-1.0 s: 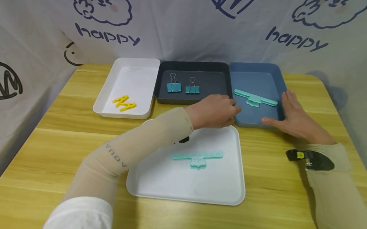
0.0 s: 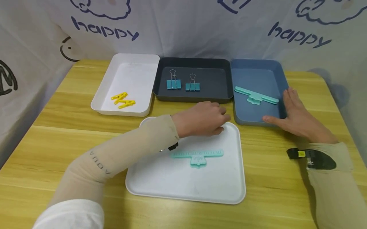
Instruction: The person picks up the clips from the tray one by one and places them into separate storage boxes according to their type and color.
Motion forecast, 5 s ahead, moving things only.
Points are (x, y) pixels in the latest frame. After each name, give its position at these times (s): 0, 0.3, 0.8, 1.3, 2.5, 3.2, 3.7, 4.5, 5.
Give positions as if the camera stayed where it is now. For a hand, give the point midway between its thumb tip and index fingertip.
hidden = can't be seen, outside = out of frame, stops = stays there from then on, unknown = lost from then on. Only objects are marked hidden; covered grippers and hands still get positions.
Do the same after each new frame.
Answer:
mint green plastic bag clip: (198, 156) (198, 156) (198, 156) (198, 156) (198, 156) (198, 155) (198, 153) (199, 150) (203, 143)
left hand: (219, 125) (218, 128) (213, 133) (207, 137) (190, 151) (189, 153) (188, 149) (190, 142) (192, 136)

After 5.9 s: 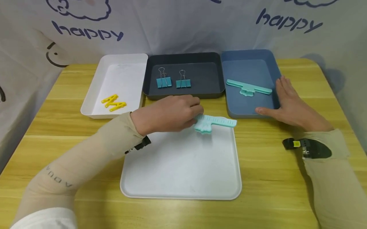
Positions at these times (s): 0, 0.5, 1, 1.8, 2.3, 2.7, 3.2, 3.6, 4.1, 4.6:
mint green plastic bag clip: (206, 122) (216, 112) (221, 106) (236, 99) (238, 95) (242, 95) (246, 95) (250, 97) (254, 99) (254, 102)
left hand: (195, 117) (203, 110) (209, 105) (223, 97) (228, 92) (232, 91) (237, 92) (241, 92) (245, 94) (248, 97)

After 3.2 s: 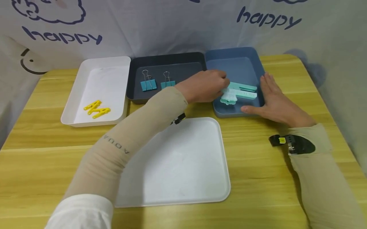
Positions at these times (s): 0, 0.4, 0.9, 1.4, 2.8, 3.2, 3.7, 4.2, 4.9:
mint green plastic bag clip: (231, 94) (235, 95) (239, 98) (239, 100) (238, 102) stops
left hand: (221, 91) (225, 91) (230, 93) (233, 95) (228, 99) (224, 95) (207, 89) (182, 88) (138, 89)

